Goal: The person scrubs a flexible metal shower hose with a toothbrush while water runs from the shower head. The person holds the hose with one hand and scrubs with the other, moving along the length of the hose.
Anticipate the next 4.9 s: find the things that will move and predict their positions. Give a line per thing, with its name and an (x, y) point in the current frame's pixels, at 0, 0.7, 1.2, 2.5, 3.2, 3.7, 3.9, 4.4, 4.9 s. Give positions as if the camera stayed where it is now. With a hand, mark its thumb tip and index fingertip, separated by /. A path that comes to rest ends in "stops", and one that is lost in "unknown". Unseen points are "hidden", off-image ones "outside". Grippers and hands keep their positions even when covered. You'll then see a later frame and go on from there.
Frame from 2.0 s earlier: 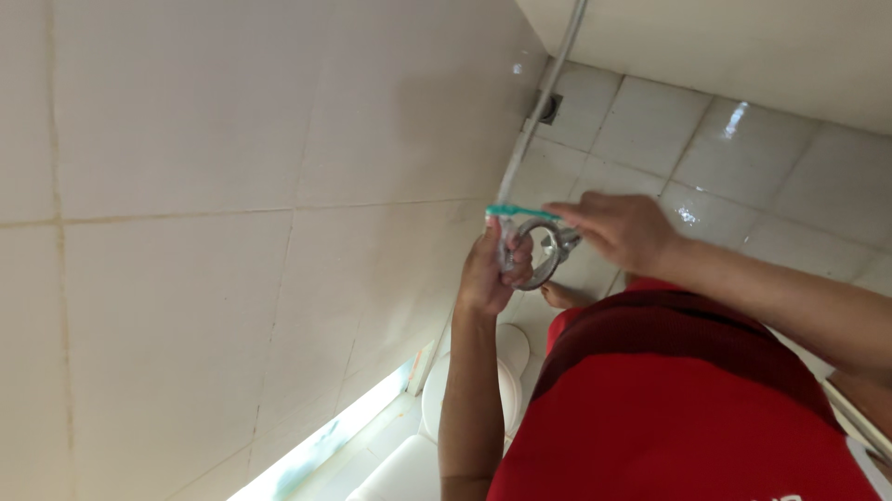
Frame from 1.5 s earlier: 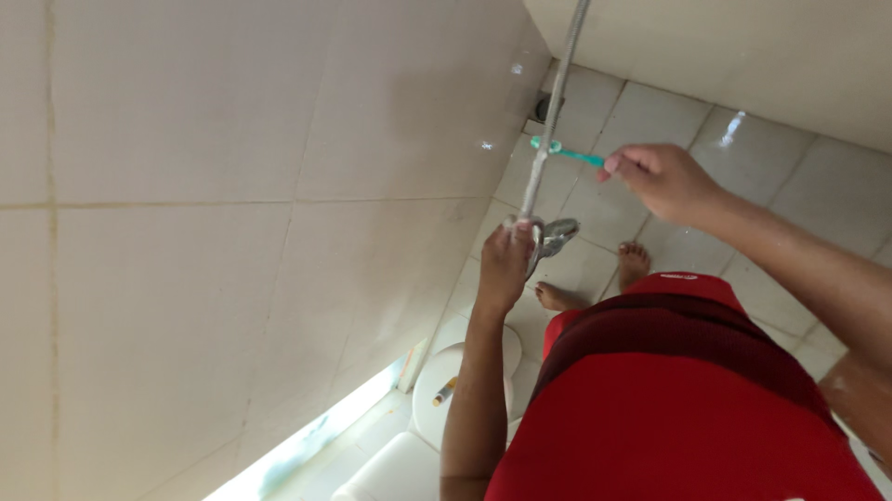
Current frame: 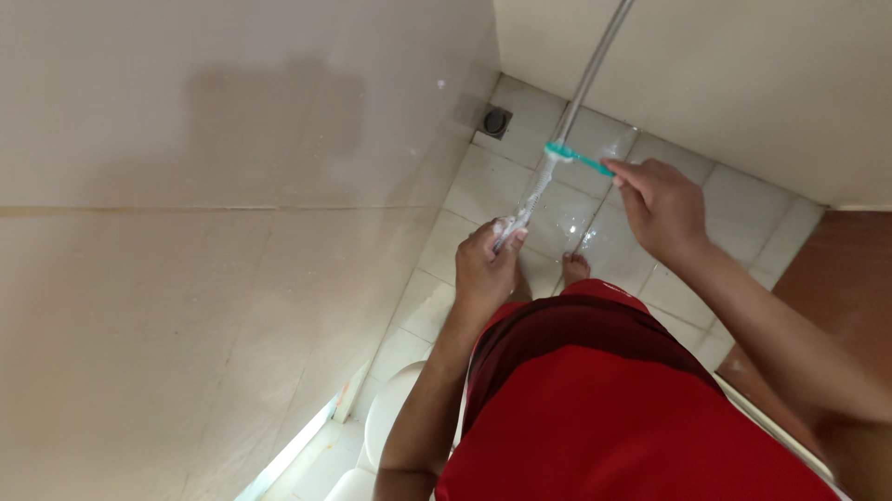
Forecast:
teal toothbrush: (585, 161) (541, 184) (581, 181) (599, 165) (584, 181) (587, 204) (606, 180) (603, 157) (573, 160)
metal shower hose with shower head: (525, 213) (509, 209) (531, 199) (545, 207) (551, 203) (575, 205) (570, 205) (546, 206) (530, 201)
left hand: (522, 230)/(516, 225) (488, 204)/(517, 229) (516, 205)/(531, 226) (519, 204)/(530, 230) (558, 217)/(557, 225) (567, 216)/(570, 221) (560, 216)/(558, 221) (529, 208)/(542, 232) (515, 204)/(526, 232)
right hand: (614, 197)/(596, 182) (577, 191)/(562, 175) (592, 203)/(585, 208) (619, 197)/(604, 208) (617, 201)/(601, 212) (639, 210)/(635, 209) (641, 196)/(636, 191) (617, 191)/(610, 183) (583, 197)/(577, 190)

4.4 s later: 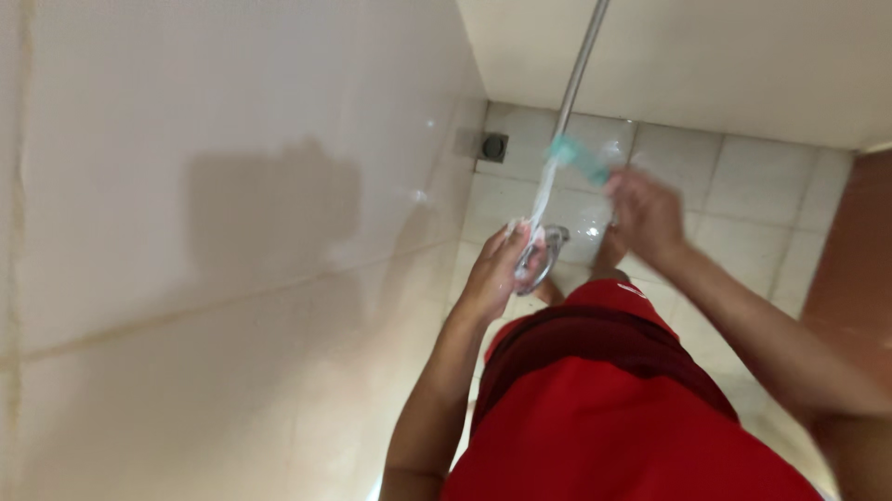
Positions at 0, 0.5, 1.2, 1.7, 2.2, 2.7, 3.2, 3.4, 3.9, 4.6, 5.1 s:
teal toothbrush: (585, 163) (557, 170) (572, 206) (568, 201) (584, 179) (584, 174) (591, 154) (595, 141) (572, 183) (554, 162) (569, 162)
metal shower hose with shower head: (537, 220) (521, 218) (549, 221) (541, 222) (540, 218) (536, 215) (566, 206) (561, 199) (542, 204) (516, 200) (499, 203)
left hand: (521, 224)/(537, 245) (507, 223)/(522, 247) (553, 228)/(554, 221) (540, 228)/(535, 228) (542, 229)/(537, 237) (528, 217)/(533, 244) (566, 217)/(578, 202) (562, 213)/(568, 205) (529, 182)/(547, 219) (522, 208)/(522, 228) (496, 206)/(510, 233)
right hand: (606, 193)/(597, 187) (574, 204)/(567, 198) (619, 209)/(613, 200) (607, 205)/(599, 198) (607, 192)/(594, 206) (620, 191)/(604, 208) (630, 184)/(623, 203) (637, 165)/(625, 183) (612, 190)/(597, 183) (598, 188)/(584, 182) (596, 180)/(587, 192)

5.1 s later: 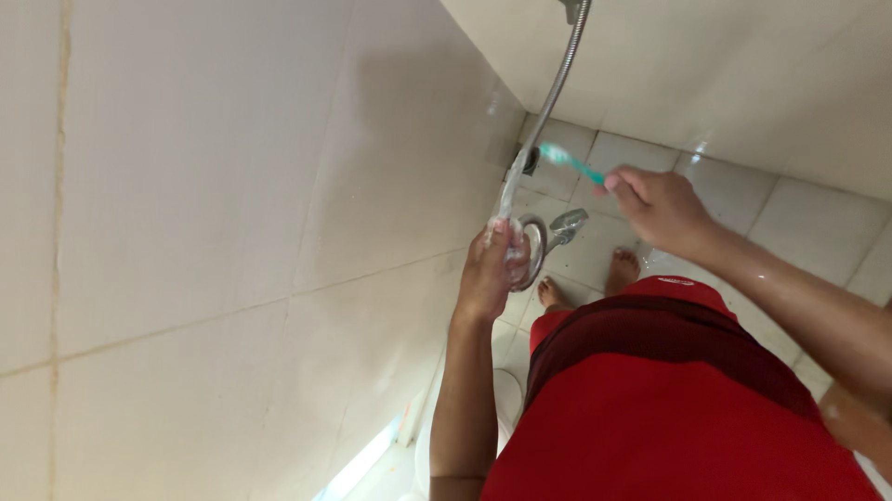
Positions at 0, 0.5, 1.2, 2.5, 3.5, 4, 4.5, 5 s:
teal toothbrush: (580, 167) (565, 185) (568, 161) (567, 145) (564, 204) (589, 144) (582, 176) (606, 184)
metal shower hose with shower head: (503, 213) (518, 219) (548, 221) (516, 217) (526, 214) (522, 222) (541, 221) (512, 180)
left hand: (499, 216)/(515, 242) (527, 230)/(524, 239) (547, 236)/(533, 231) (498, 226)/(526, 244) (518, 224)/(538, 247) (509, 227)/(531, 249) (538, 236)/(544, 252) (492, 179)/(514, 219)
right hand: (608, 185)/(602, 197) (597, 194)/(588, 209) (615, 164)/(599, 159) (592, 177)/(582, 175) (588, 206)/(582, 230) (612, 166)/(607, 190) (613, 179)/(619, 208) (616, 203)/(621, 226)

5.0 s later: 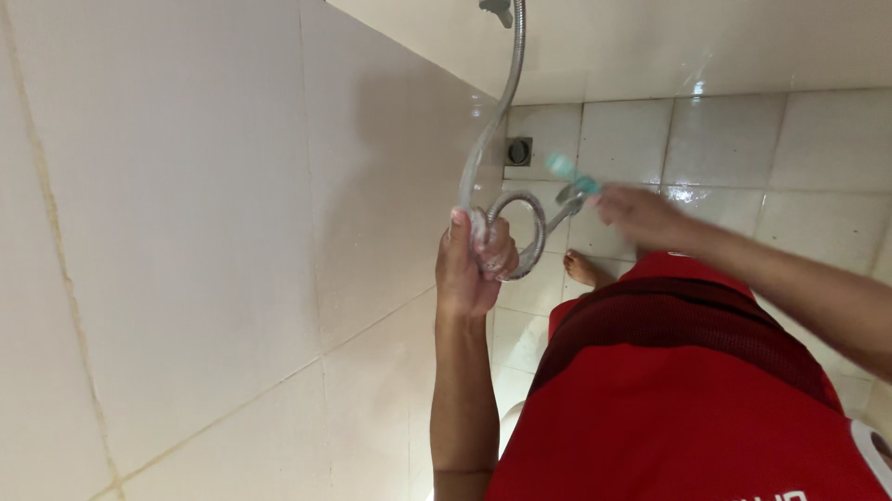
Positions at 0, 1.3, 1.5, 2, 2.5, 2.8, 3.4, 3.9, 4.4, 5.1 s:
teal toothbrush: (577, 178) (517, 241) (514, 252) (607, 183) (582, 176) (575, 164) (545, 164) (565, 161) (532, 200) (548, 144)
metal shower hose with shower head: (467, 206) (537, 205) (533, 213) (502, 206) (507, 206) (533, 203) (522, 200) (499, 213) (503, 219) (508, 228)
left hand: (446, 210)/(477, 243) (544, 183)/(556, 200) (544, 189)/(549, 204) (516, 197)/(521, 193) (499, 197)/(514, 213) (533, 200)/(550, 197) (532, 211)/(537, 212) (498, 218)/(518, 231) (492, 223)/(512, 241) (509, 241)/(511, 256)
right hand: (590, 196)/(600, 217) (533, 249)/(548, 239) (533, 259)/(544, 243) (642, 198)/(630, 211) (611, 189)/(609, 188) (610, 179)/(594, 170) (588, 156)/(584, 151) (588, 171)/(584, 181) (568, 185)/(565, 198) (577, 153)/(576, 167)

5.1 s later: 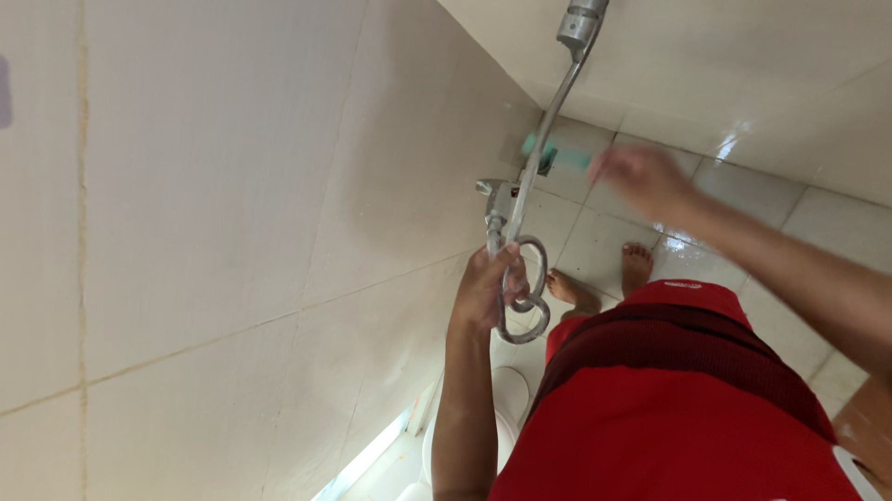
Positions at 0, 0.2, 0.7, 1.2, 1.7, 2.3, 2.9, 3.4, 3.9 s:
teal toothbrush: (564, 156) (563, 171) (573, 110) (561, 151) (570, 131) (597, 133) (570, 147) (584, 116) (609, 54)
left hand: (512, 243)/(510, 259) (506, 240)/(515, 252) (513, 240)/(516, 255) (515, 238)/(511, 256) (526, 245)/(524, 257) (522, 244)/(518, 260) (525, 244)/(528, 264) (524, 245)/(507, 229) (522, 226)/(519, 254)
right hand: (592, 170)/(587, 183) (594, 189)/(593, 190) (634, 115)/(608, 96) (594, 167)/(586, 159) (595, 168)/(588, 163) (612, 169)/(615, 175) (601, 170)/(599, 187) (618, 137)/(614, 151) (665, 79)/(645, 64)

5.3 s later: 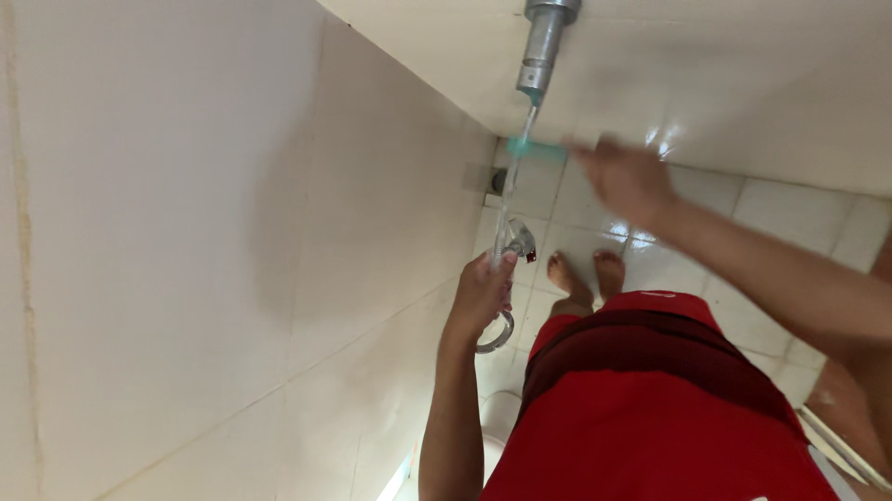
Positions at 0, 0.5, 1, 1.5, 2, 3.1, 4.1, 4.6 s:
teal toothbrush: (544, 150) (535, 209) (559, 173) (560, 99) (575, 100) (581, 128) (615, 48) (578, 81)
metal shower hose with shower head: (499, 244) (504, 241) (503, 236) (499, 234) (501, 233) (537, 233) (520, 225) (509, 222)
left hand: (513, 252)/(510, 275) (518, 248)/(519, 263) (516, 249)/(509, 269) (514, 248)/(506, 271) (516, 246)/(507, 267) (543, 251)/(538, 273) (528, 246)/(518, 263) (519, 241)/(508, 261)
right hand: (584, 170)/(563, 153) (577, 227)/(554, 204) (596, 200)/(588, 190) (576, 129)/(577, 117) (586, 138)/(585, 141) (634, 134)/(614, 124) (673, 95)/(639, 61) (643, 114)/(610, 70)

